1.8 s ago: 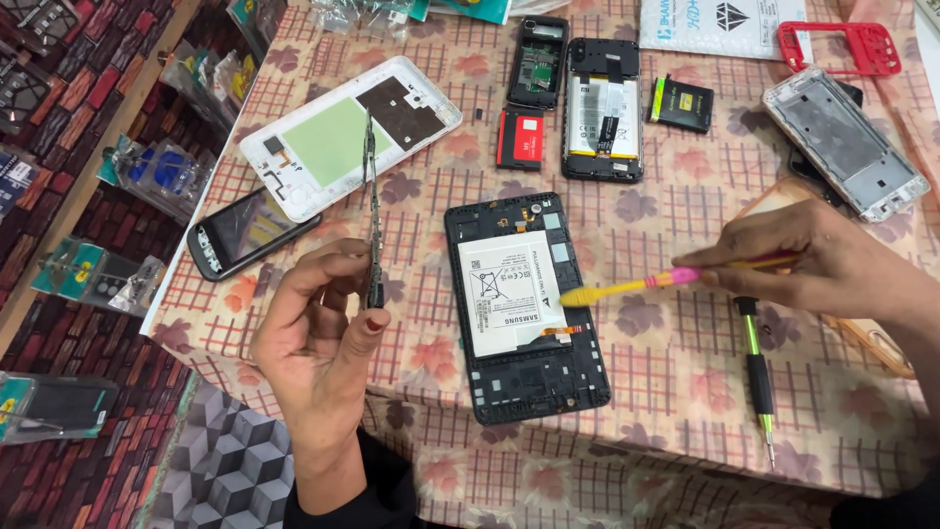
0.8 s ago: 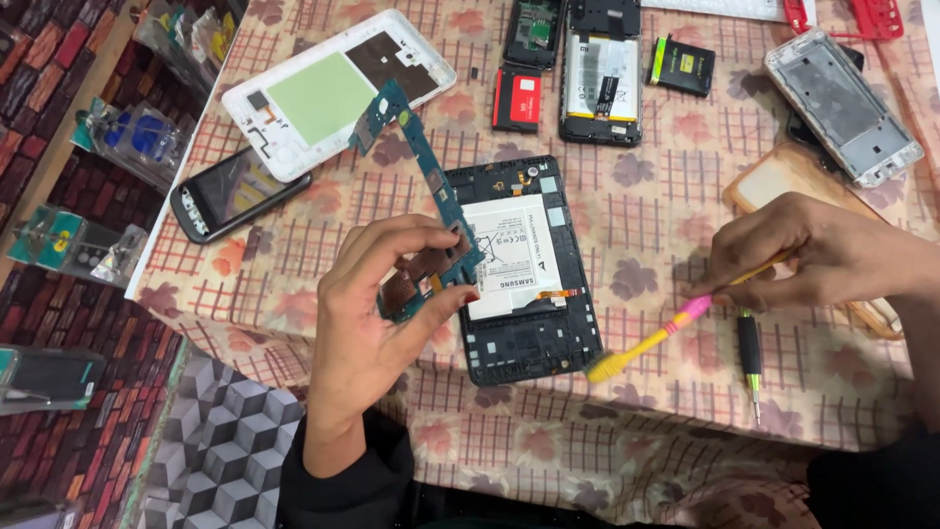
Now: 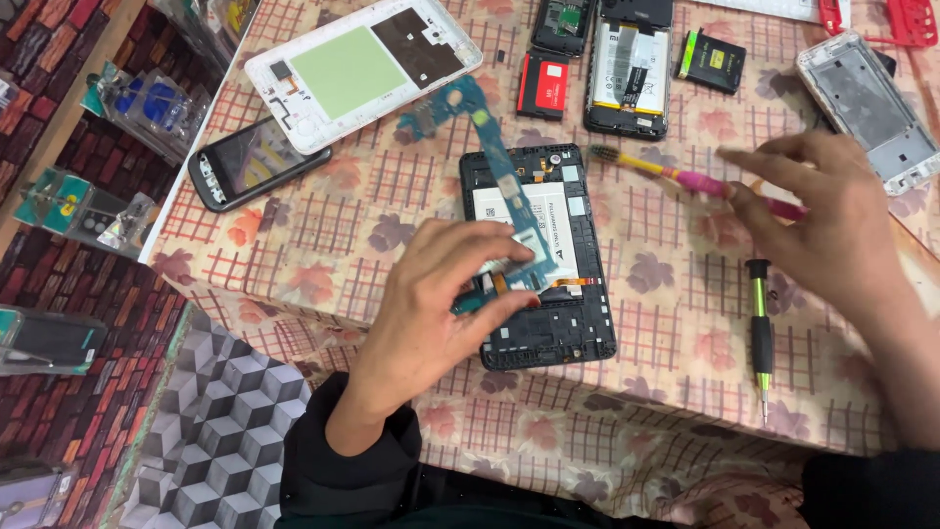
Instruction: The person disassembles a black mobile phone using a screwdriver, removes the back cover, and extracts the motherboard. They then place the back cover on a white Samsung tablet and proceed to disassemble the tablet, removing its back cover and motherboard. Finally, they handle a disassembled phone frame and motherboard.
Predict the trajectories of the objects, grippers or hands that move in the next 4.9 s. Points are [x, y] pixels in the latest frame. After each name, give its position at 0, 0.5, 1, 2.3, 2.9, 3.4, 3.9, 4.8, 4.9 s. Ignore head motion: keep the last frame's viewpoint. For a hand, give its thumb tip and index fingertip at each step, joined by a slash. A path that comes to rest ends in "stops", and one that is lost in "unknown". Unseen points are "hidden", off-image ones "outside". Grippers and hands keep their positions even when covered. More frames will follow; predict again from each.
blue tablet motherboard: [507, 198] [519, 210] [572, 195] [494, 192] [536, 193] [584, 242] stops
pink and yellow toothbrush: [702, 184] [719, 193] stops
black tablet body with white battery: [539, 254] [532, 257] [549, 252] [471, 210] [474, 208] [489, 215] stops
white Samsung tablet back cover: [363, 69] [363, 69] [363, 69] [363, 69] [363, 69] [372, 61] [430, 70] [476, 218] [477, 215]
left hand: [532, 306]/[522, 256] [568, 330]/[554, 283] [581, 335]/[569, 281] [520, 314]/[514, 267] [522, 333]/[530, 301] [322, 147]/[300, 107] [299, 205]/[292, 195] [502, 332]/[477, 241] [511, 322]/[481, 233]
right hand: [743, 192]/[736, 159] [585, 364]/[579, 340] [600, 347]/[609, 326] [787, 186]/[792, 170] [776, 209]/[778, 187] [784, 204]/[785, 176] [781, 208]/[784, 179] [778, 220]/[783, 186] [778, 221]/[782, 186]

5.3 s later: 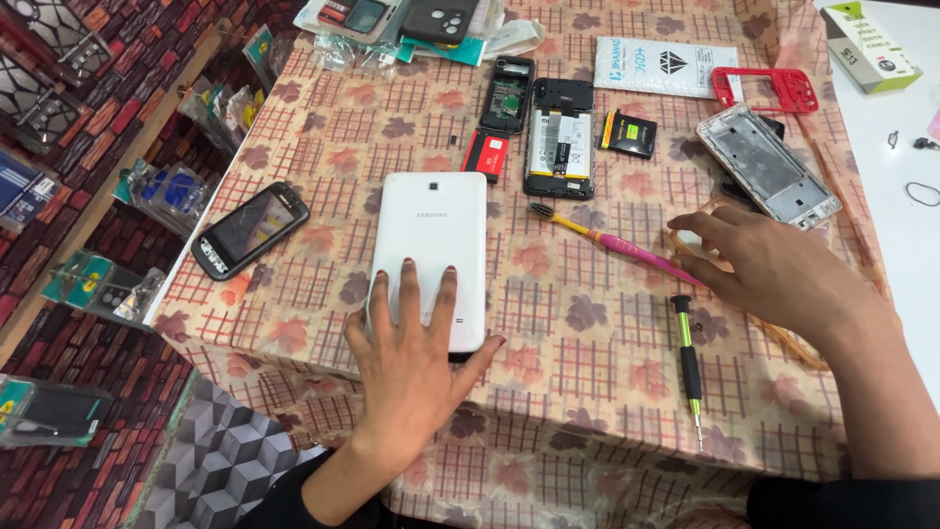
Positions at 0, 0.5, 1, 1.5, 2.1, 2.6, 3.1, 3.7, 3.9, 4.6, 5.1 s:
black tablet body with white battery: [458, 353] [423, 352] [393, 312] [359, 268] stops
white Samsung tablet back cover: [429, 260] [405, 256] [376, 173] [370, 188] stops
black keypad phone housing: [508, 96] [508, 96] [508, 96] [511, 68] [535, 247] [540, 309] [563, 329] [636, 250] [634, 255] [664, 254] [661, 246]
green phone motherboard with screen: [507, 103] [507, 103] [507, 103] [518, 164] [535, 256] [538, 314] [562, 344] hidden hidden hidden hidden
left hand: [494, 344]/[448, 275] [450, 339]/[432, 263] [437, 243]/[396, 171] [530, 100]/[501, 81] [541, 143]/[525, 126] [561, 254]/[563, 208] [573, 302]/[591, 243] [628, 288]/[678, 206] [635, 293]/[669, 217] [670, 303]/[660, 224] [683, 291]/[658, 214]
right hand: [680, 259]/[684, 231] [678, 258]/[678, 225] [677, 249]/[679, 218] [627, 258]/[624, 218] [637, 249]/[637, 222] [653, 240]/[652, 212] [576, 325]/[586, 245] [639, 262]/[647, 185] [644, 278]/[644, 176] [682, 284]/[660, 193] [689, 272]/[666, 187]

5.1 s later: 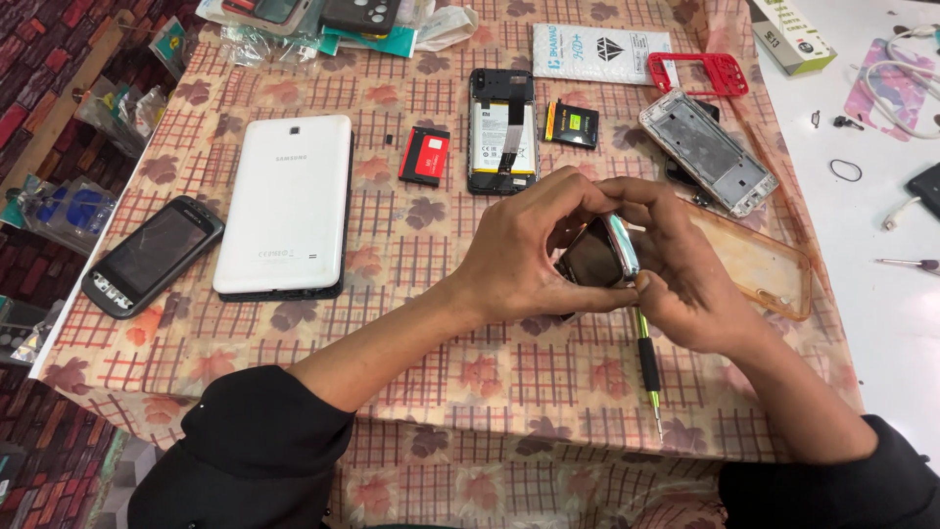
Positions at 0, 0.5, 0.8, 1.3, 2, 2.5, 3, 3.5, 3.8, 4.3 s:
black keypad phone housing: [609, 253] [617, 244] [604, 237] [573, 232] [610, 217] [614, 219] [585, 220] [593, 223] [595, 224] [574, 203]
green phone motherboard with screen: hidden hidden hidden hidden [599, 217] [602, 224] [577, 208] [587, 213] [588, 221] [565, 203]
left hand: [634, 300]/[604, 219] [629, 278]/[610, 196] [622, 260]/[610, 181] [583, 205]/[569, 163] [590, 271]/[589, 160] [592, 275]/[592, 171] [584, 245]/[579, 170] [589, 257]/[583, 191] [577, 270]/[576, 210] [570, 211]/[549, 116]
right hand: [639, 279]/[611, 190] [670, 257]/[616, 171] [646, 239]/[625, 172] [585, 277]/[599, 177] [591, 285]/[641, 178] [584, 286]/[646, 191] [598, 287]/[596, 182] [594, 303]/[595, 186] [576, 312]/[615, 198] [582, 292]/[614, 160]

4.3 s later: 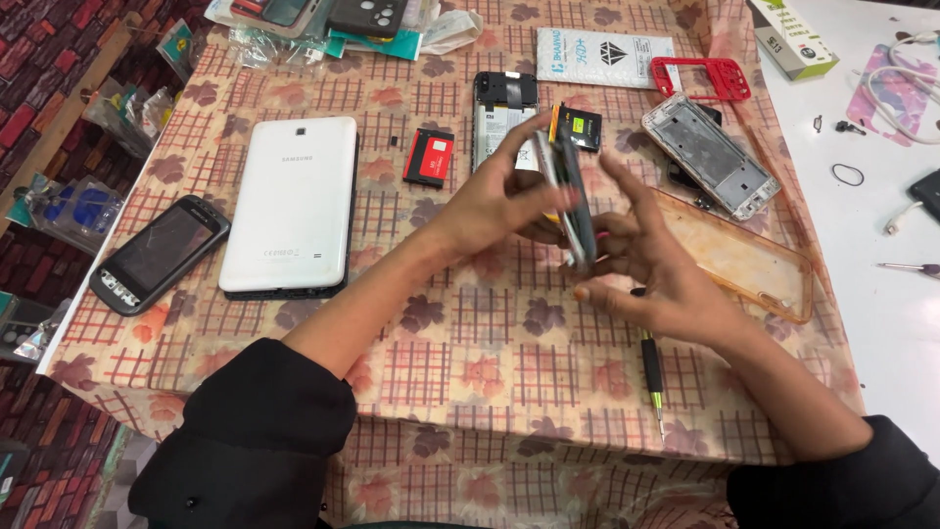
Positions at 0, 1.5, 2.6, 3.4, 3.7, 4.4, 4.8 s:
black keypad phone housing: [573, 203] [604, 241] [625, 245] [622, 223] [606, 222] [566, 218] [565, 211]
silver phone front cover with keypad: hidden hidden hidden hidden [494, 271] [445, 289] [445, 289]
green phone motherboard with screen: [564, 203] hidden hidden [581, 270] [561, 276] [554, 280] [539, 274]
left hand: [569, 210]/[549, 118] [617, 289]/[646, 206] [622, 279]/[649, 192] [577, 205]/[598, 178] [537, 186]/[547, 190] [546, 228]/[544, 212] [543, 200]/[534, 187]
right hand: [581, 289]/[611, 161] [633, 261]/[619, 190] [637, 273]/[626, 190] [665, 249]/[624, 182] [651, 239]/[619, 180] [624, 240]/[606, 201] [566, 304]/[546, 267]

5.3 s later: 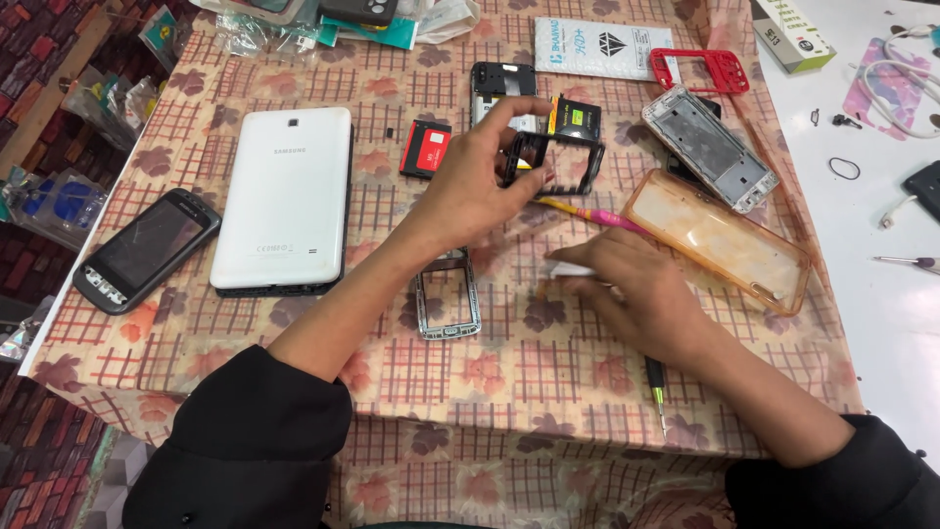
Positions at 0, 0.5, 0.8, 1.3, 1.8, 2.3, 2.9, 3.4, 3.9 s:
black keypad phone housing: [552, 162] [545, 164] [506, 216] [505, 281] stops
green phone motherboard with screen: [573, 270] [606, 259] [608, 237] [588, 229] [587, 256] [585, 255] [567, 277] [563, 262] [563, 256]
green and black screwdriver: [654, 373] [654, 373] [654, 373] [654, 373] [654, 373] [654, 373] [654, 373] [654, 356] [608, 315]
left hand: [545, 174]/[545, 116] [535, 130]/[549, 103] [517, 181]/[536, 143] [575, 197]/[585, 165] [578, 242]/[604, 192] [582, 239]/[601, 193] [585, 239]/[600, 205] [570, 220]/[580, 194] [565, 212]/[573, 190]
right hand: [571, 286]/[571, 255] [610, 236]/[593, 234] [624, 221]/[604, 207] [596, 254]/[598, 193] [603, 241]/[615, 207] [604, 241]/[616, 213] [603, 245]/[606, 218] [656, 335]/[630, 320] [640, 317]/[622, 277]

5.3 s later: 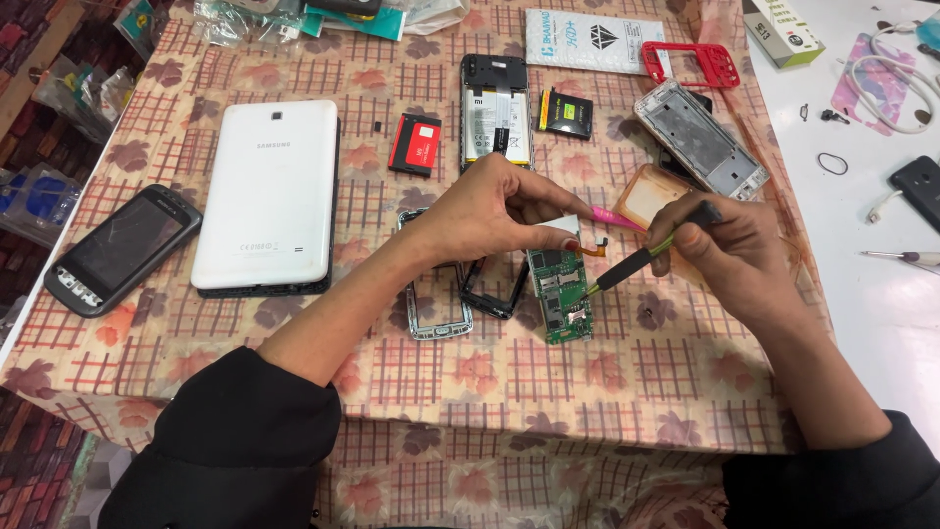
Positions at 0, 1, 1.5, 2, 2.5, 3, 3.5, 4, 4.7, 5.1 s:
green phone motherboard with screen: [560, 282] [560, 302] [541, 275] [544, 309] [549, 316] stops
green and black screwdriver: [629, 266] [606, 285] [644, 379] [613, 404] [594, 394] [605, 391] [605, 392] [616, 396] [611, 392] [611, 390]
left hand: [571, 252]/[585, 214] [588, 261]/[605, 229] [564, 223]/[565, 208] [543, 246]/[573, 223] [523, 345]/[570, 310] stops
right hand: [683, 232]/[658, 241] [648, 220]/[622, 249] [641, 374]/[669, 381] [631, 446]/[635, 415] [617, 432]/[613, 404] [623, 430]/[628, 402] [623, 430]/[629, 402] [635, 433]/[639, 405] [634, 429]/[635, 399] [634, 425]/[638, 399]

